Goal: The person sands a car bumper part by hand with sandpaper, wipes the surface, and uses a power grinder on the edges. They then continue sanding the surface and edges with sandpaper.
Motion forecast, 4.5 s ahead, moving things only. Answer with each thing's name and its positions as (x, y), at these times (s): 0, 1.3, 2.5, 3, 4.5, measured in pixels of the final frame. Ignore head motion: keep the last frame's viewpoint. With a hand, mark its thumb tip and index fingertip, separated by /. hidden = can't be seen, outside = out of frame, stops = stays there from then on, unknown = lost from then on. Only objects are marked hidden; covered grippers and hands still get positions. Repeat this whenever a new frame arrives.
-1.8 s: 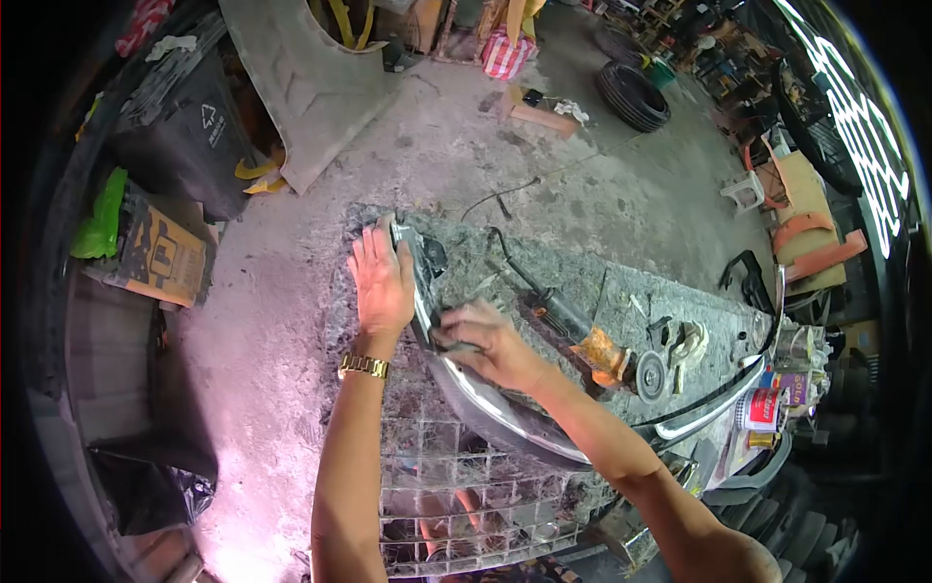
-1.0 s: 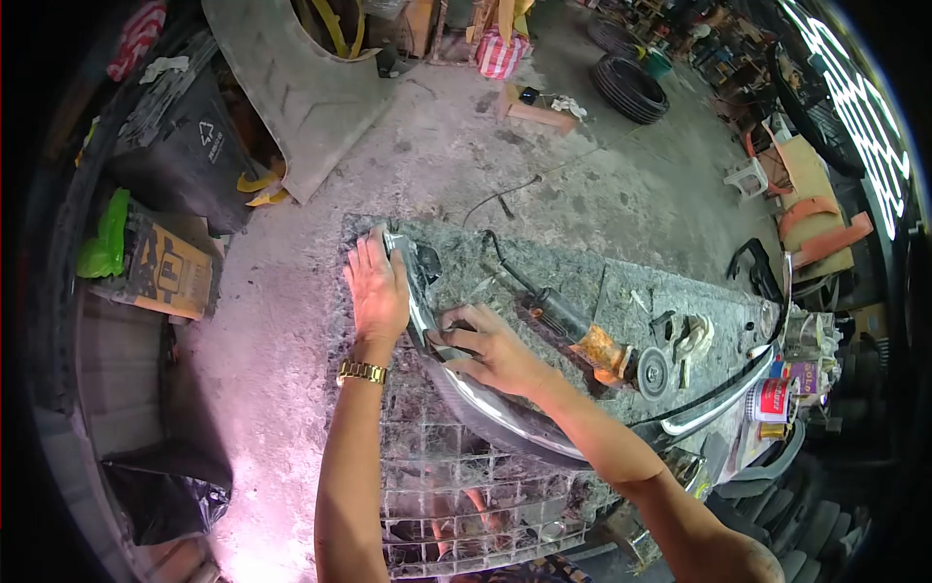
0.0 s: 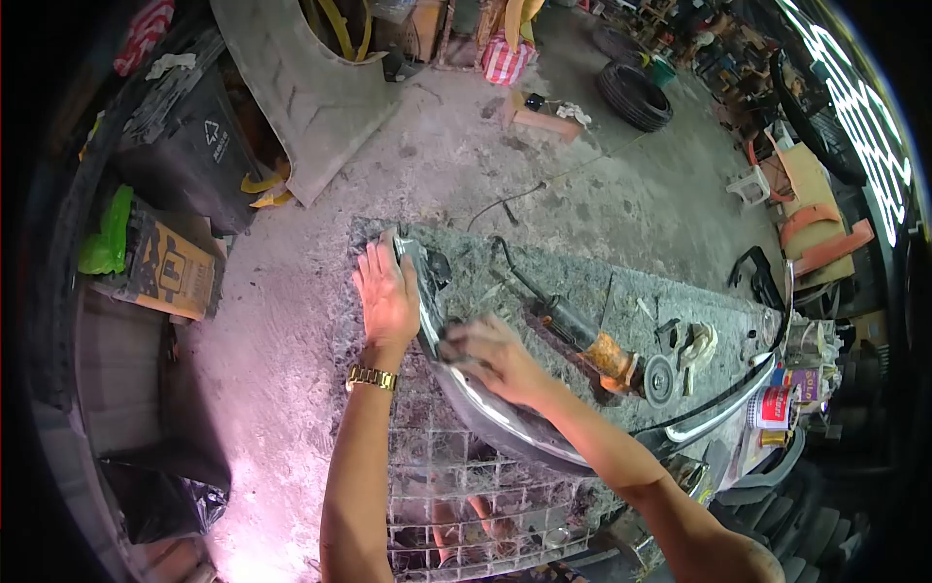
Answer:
folded grey sandpaper: (456, 350) (472, 380) (467, 374) (475, 382) (468, 360)
right hand: (456, 357)/(445, 338) (466, 387)/(457, 351) (464, 382)/(451, 349) (470, 387)/(455, 356) (461, 371)/(451, 337)

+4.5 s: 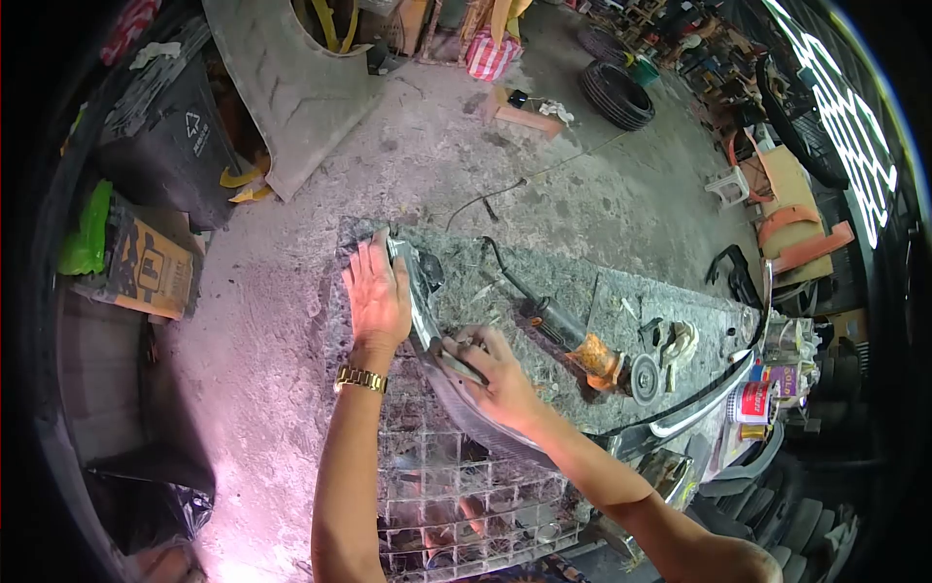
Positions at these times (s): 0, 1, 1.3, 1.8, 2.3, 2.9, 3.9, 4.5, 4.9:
folded grey sandpaper: (463, 363) (450, 352) (472, 386) (471, 386) (535, 355) (568, 420) (441, 356) (437, 312) (511, 351)
left hand: (398, 256)/(379, 226) (398, 257)/(380, 227) (399, 257)/(379, 228) (397, 255)/(377, 225) (410, 263)/(388, 219) (428, 405)/(442, 377) (417, 362)/(382, 266) (421, 362)/(384, 268) (437, 442)/(451, 415)
right hand: (456, 374)/(445, 340) (451, 365)/(441, 332) (473, 393)/(454, 366) (472, 392)/(454, 365) (526, 363)/(518, 339) (573, 407)/(554, 396) (431, 346)/(439, 330) (425, 313)/(428, 306) (500, 342)/(502, 333)

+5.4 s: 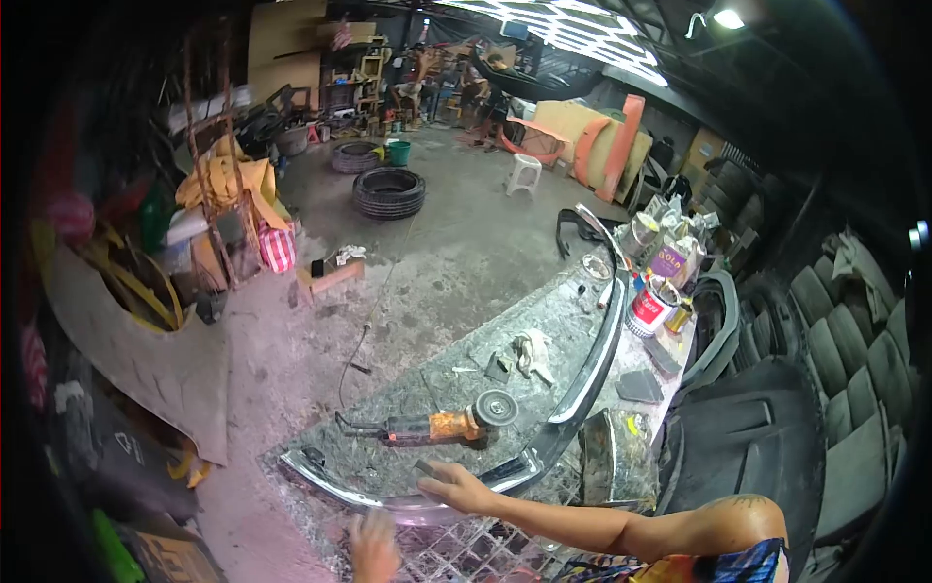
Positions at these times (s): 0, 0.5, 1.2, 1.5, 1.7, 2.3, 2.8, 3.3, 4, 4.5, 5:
folded grey sandpaper: (434, 472) (474, 523) (523, 546) (525, 563) (522, 578) outside outside outside outside outside outside
left hand: (389, 536)/(389, 512) (476, 536)/(461, 523) (521, 550)/(495, 543) (525, 563)/(496, 555) (512, 582)/(490, 571) outside outside outside outside outside outside
right hand: (418, 478)/(419, 483) (477, 531)/(469, 513) (550, 556)/(523, 522) (553, 578)/(524, 539) outside/(529, 553) outside outside outside outside outside outside

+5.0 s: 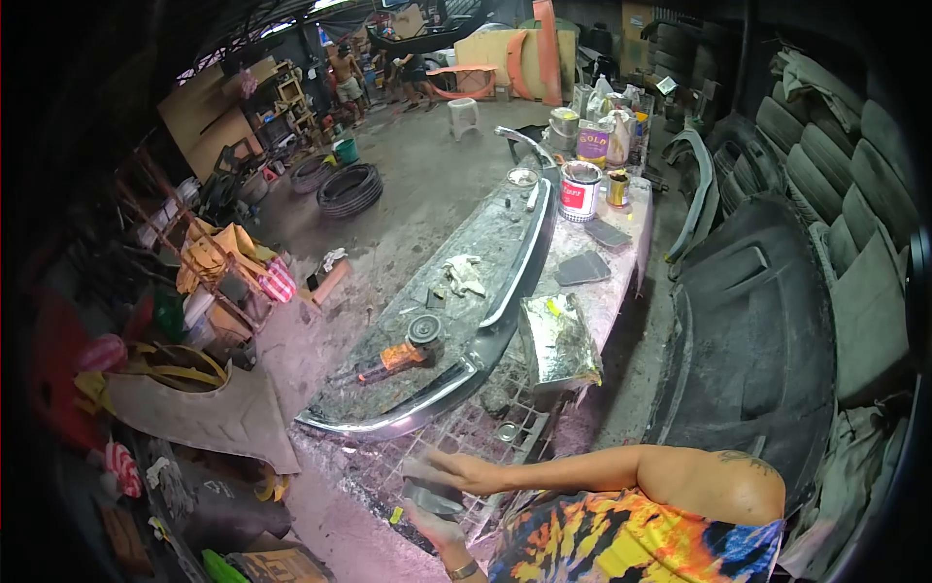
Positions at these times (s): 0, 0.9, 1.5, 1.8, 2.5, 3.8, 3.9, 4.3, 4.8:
folded grey sandpaper: (433, 487) (431, 482) (430, 467) (434, 467) (425, 471) (436, 474) (437, 471) (416, 456) (419, 454)
left hand: (399, 498)/(408, 471) (406, 481)/(408, 453) (419, 462)/(402, 444) (430, 457)/(402, 442) (406, 476)/(407, 460) (419, 477)/(410, 462) (420, 477)/(418, 466) (395, 471)/(395, 465) (398, 465)/(375, 456)
right hand: (428, 472)/(420, 461) (425, 475)/(406, 452) (428, 466)/(410, 447) (434, 457)/(416, 439) (433, 453)/(420, 436) (433, 486)/(408, 456) (432, 478)/(411, 469) (437, 463)/(418, 437) (434, 484)/(425, 473)

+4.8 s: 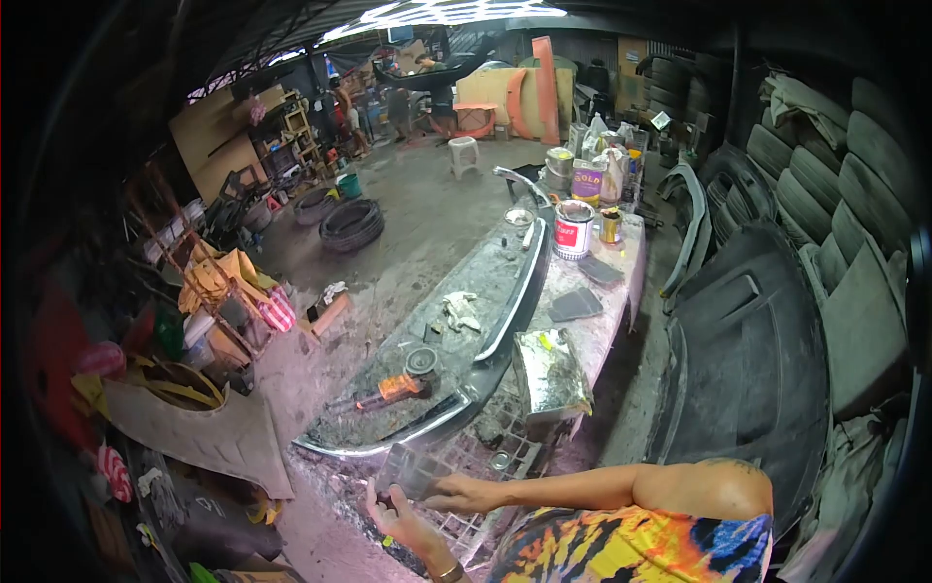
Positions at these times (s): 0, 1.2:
folded grey sandpaper: (414, 474) (422, 394)
left hand: (393, 482)/(371, 473) (343, 461)/(325, 441)
right hand: (427, 502)/(419, 493) (420, 407)/(419, 407)

